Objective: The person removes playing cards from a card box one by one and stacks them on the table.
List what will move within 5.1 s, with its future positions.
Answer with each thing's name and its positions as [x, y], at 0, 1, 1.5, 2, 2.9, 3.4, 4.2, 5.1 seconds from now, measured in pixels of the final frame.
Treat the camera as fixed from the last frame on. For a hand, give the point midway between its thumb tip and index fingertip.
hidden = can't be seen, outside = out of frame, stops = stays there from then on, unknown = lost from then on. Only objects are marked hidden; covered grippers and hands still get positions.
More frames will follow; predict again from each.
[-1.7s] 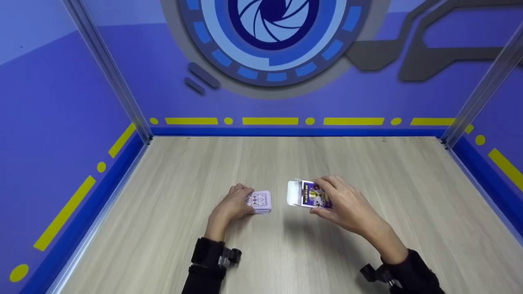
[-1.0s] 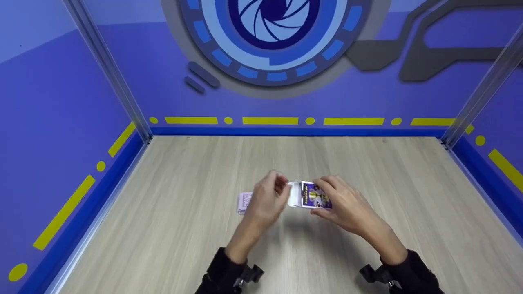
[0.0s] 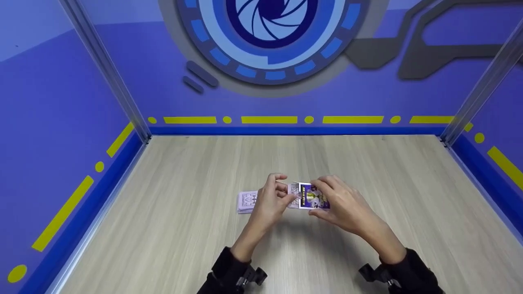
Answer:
pink-backed playing card: [294, 195] [286, 194] [264, 177] [255, 181] [259, 198] [259, 199] [252, 201] [252, 201]
left hand: [294, 190] [290, 196] [265, 180] [257, 183] [257, 202] [257, 203] [289, 183] [299, 197]

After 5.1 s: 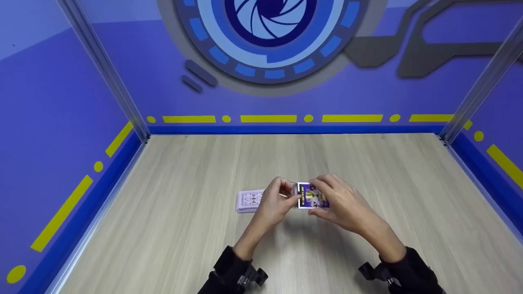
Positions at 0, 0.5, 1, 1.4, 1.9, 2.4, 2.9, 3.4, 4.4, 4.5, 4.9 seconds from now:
pink-backed playing card: hidden [294, 193] [294, 192] [293, 191] [290, 194] [289, 193] [266, 180] [256, 188] [259, 197] stops
left hand: [298, 196] [295, 188] [290, 184] [290, 183] [293, 199] [292, 195] [260, 183] [252, 189] [252, 200] stops

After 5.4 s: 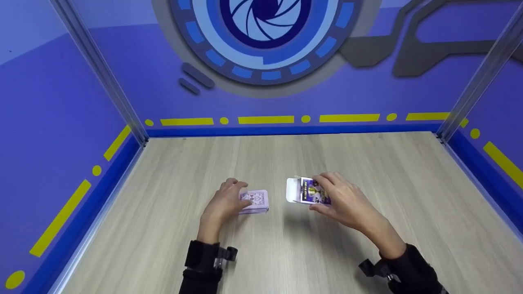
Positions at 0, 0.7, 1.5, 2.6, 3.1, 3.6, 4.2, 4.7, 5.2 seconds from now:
pink-backed playing card: hidden hidden [290, 193] [283, 193] [284, 192] [262, 179] [254, 190] [256, 196] [258, 198]
left hand: [252, 196] [294, 193] [293, 190] [285, 192] [289, 198] [264, 184] [257, 194] [256, 200] [258, 202]

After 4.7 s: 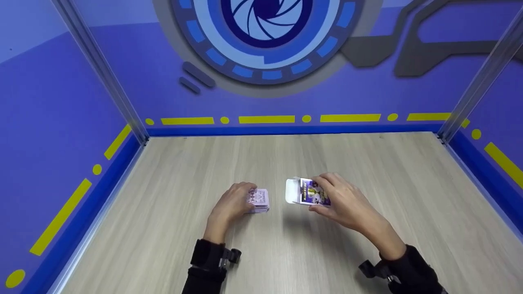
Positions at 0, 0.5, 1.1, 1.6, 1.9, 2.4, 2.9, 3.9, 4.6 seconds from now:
left hand: [257, 200] [258, 202] [258, 201] [260, 187] [288, 187] [295, 192] [296, 196] [282, 187] [277, 193]

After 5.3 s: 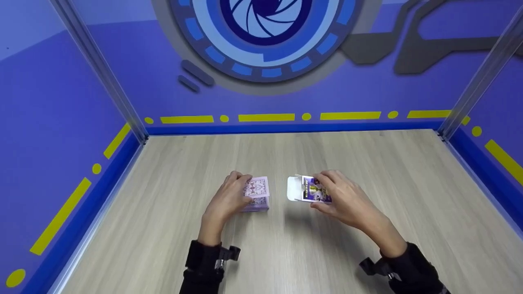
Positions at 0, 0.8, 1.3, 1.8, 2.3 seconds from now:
purple card box: [315, 189] [316, 192] [316, 192] [319, 193] [325, 194]
pink-backed playing card: [256, 187] [257, 195] stops
right hand: [315, 194] [317, 197] [316, 197] [320, 197] [328, 198]

